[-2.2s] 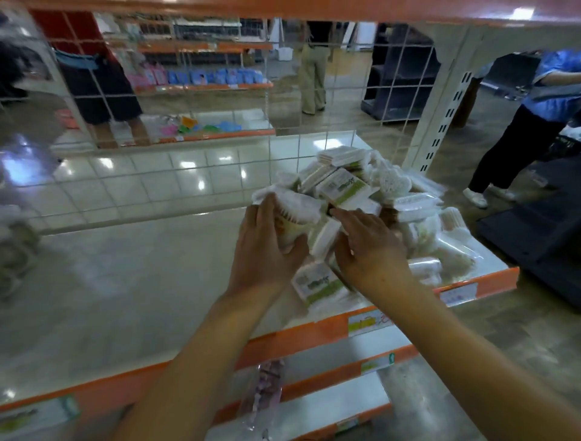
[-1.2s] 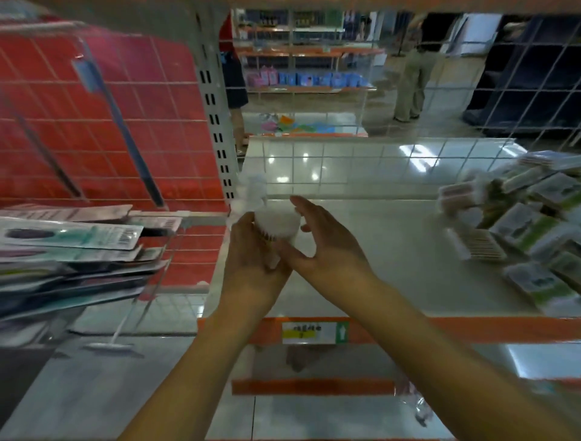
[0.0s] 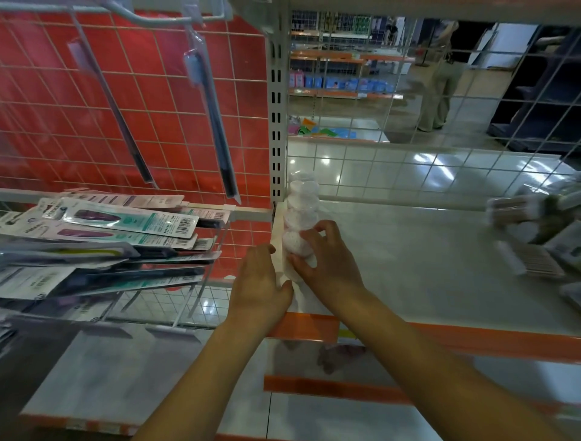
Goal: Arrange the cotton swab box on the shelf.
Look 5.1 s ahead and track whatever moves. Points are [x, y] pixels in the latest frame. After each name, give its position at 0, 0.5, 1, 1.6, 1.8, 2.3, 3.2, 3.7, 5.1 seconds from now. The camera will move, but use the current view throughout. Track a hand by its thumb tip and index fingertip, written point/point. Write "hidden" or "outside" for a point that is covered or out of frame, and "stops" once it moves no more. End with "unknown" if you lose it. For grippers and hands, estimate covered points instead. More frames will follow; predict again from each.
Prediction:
clear heart-shaped cotton swab box: outside outside outside outside outside outside outside outside [348, 270]
left hand: [286, 277]/[273, 244] [291, 271]/[276, 232] [358, 270]/[347, 232] [478, 278]/[464, 241] [522, 286]/[507, 251] outside outside outside [361, 284]/[356, 236]
right hand: [288, 251]/[298, 230] [290, 248]/[301, 215] [366, 244]/[368, 211] [521, 278]/[510, 270] [569, 290]/[551, 282] outside outside outside [402, 288]/[395, 262]

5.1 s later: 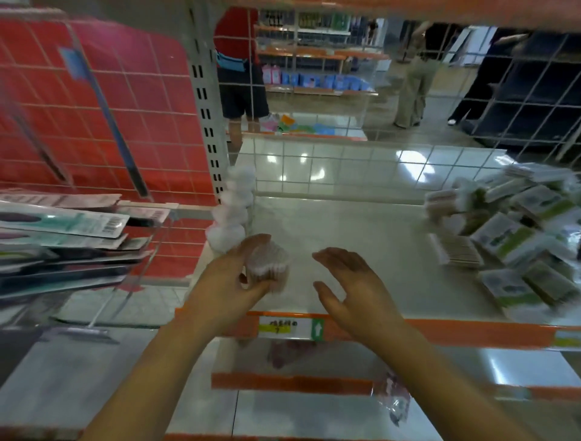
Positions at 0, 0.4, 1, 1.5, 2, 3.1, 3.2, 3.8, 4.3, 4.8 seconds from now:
clear heart-shaped cotton swab box: [267, 266] [228, 277] [230, 273] [224, 274] [224, 273] hidden hidden [224, 258] stops
left hand: [275, 279]/[271, 232] [226, 292]/[219, 250] [220, 288]/[212, 238] [214, 289]/[205, 235] [216, 287]/[211, 240] [258, 267]/[258, 239] [265, 268]/[266, 239] [326, 270]/[321, 247] [399, 275]/[382, 255] [525, 276]/[502, 253]
right hand: [315, 282]/[315, 257] [277, 284]/[276, 262] [272, 293]/[271, 271] [277, 299]/[274, 274] [287, 300]/[285, 275] [286, 278]/[285, 257] [293, 278]/[291, 257] [353, 277]/[347, 258] [435, 273]/[420, 254] [548, 276]/[526, 258]

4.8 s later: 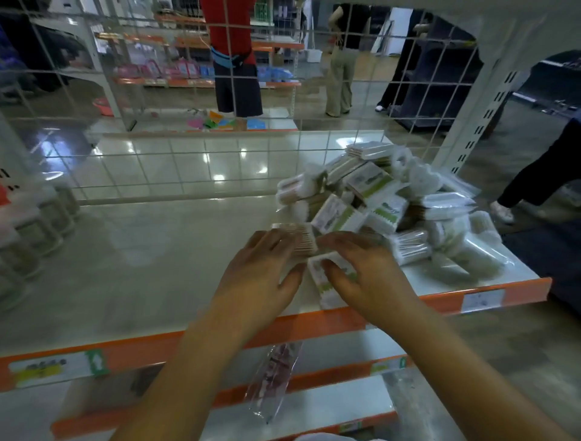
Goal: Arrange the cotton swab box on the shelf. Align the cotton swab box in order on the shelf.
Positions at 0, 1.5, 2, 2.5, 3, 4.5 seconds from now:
cotton swab bag with green label: [338, 216] [342, 221] [345, 230] [355, 212] [348, 226] [234, 184]
left hand: [302, 263]/[297, 239] [331, 212]/[323, 202] [322, 232]/[323, 214] [362, 241]/[346, 214] [332, 236]/[321, 200] [216, 183]/[222, 174]
right hand: [324, 258]/[318, 241] [369, 224]/[383, 193] [370, 235]/[370, 222] [355, 229]/[348, 218] [351, 224]/[360, 200] [249, 239]/[247, 234]

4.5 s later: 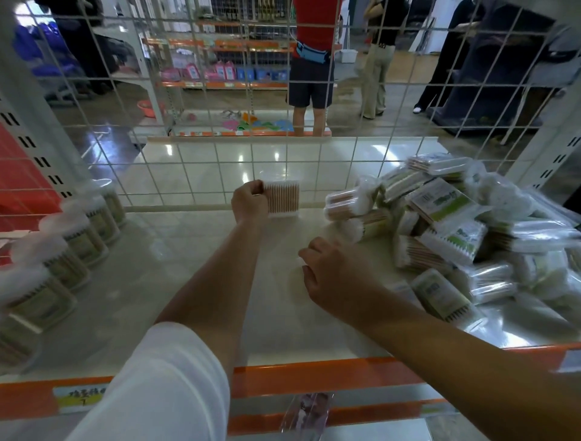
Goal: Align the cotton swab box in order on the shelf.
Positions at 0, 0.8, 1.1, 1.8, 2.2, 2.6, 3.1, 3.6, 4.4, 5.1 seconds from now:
cotton swab bag with green label: [406, 296] [406, 296] [406, 296] [406, 296] [395, 312] [403, 313] [379, 271] [390, 270] [399, 275] [340, 256]
left hand: [261, 194]/[267, 184] [270, 206]/[263, 194] [295, 248]/[296, 219] [371, 324]/[370, 304] [365, 321]/[362, 300] [359, 323]/[358, 298] [363, 293]/[350, 243] [372, 281]/[373, 256] [400, 313]/[414, 280] [318, 254]/[322, 225]
right hand: [302, 263]/[298, 256] [298, 274]/[294, 269] [325, 286]/[320, 274] [423, 325]/[403, 306] [393, 324]/[367, 264] [396, 320]/[366, 265] [393, 272]/[408, 259] [410, 296]/[388, 264] [386, 282]/[398, 260] [366, 261]/[356, 238]

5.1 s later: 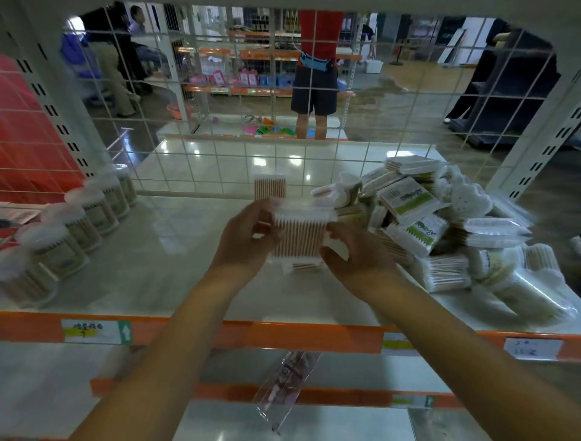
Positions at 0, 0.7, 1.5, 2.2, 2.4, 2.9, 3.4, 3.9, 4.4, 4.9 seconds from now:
cotton swab bag with green label: [300, 234] [269, 191] [269, 197] [267, 196] [267, 196] [267, 196] [267, 196] [267, 196] [267, 196] hidden
clear bag of wooden cotton swabs: [304, 266] [304, 266] [304, 266] [304, 266] [310, 256] [305, 252] [304, 251] [302, 250] [275, 194] [266, 196]
left hand: [281, 230]/[285, 206] [254, 191]/[261, 175] [256, 199]/[247, 191] [291, 245]/[289, 226] [297, 249]/[299, 219] [292, 261]/[292, 244] [293, 263]/[291, 243] [296, 268]/[288, 247] [240, 247]/[237, 231] [228, 251]/[232, 237]
right hand: [321, 239]/[318, 221] [313, 256]/[313, 240] [318, 262]/[315, 246] [326, 287]/[320, 269] [331, 292]/[324, 274] [340, 304]/[330, 289] [331, 282]/[328, 258] [303, 246]/[332, 205] [292, 192]/[296, 176] [278, 191]/[282, 177]

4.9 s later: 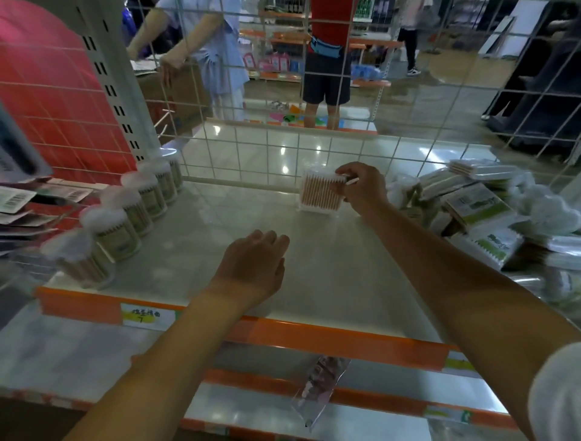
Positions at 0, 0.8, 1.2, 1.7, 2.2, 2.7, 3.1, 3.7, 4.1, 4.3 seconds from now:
clear cotton swab box with barcode label: [477, 307] [477, 307] [477, 307] [477, 307] [487, 314] [465, 300] [462, 255] [437, 250] [460, 274] [461, 282]
left hand: [285, 248]/[288, 233] [288, 263]/[294, 239] [326, 283]/[324, 254] [444, 330]/[431, 307] [477, 297]/[476, 276] [432, 301]/[429, 285] [471, 293]/[447, 234] [461, 283]/[433, 217] [450, 314]/[462, 222] [445, 308]/[447, 215]
right hand: [332, 187]/[336, 172] [327, 211]/[337, 177] [343, 276]/[346, 234] [450, 333]/[437, 316] [488, 326]/[515, 289] [457, 317]/[483, 287] [459, 284]/[483, 247] [431, 305]/[455, 250] [474, 316]/[507, 255] [476, 310]/[495, 260]

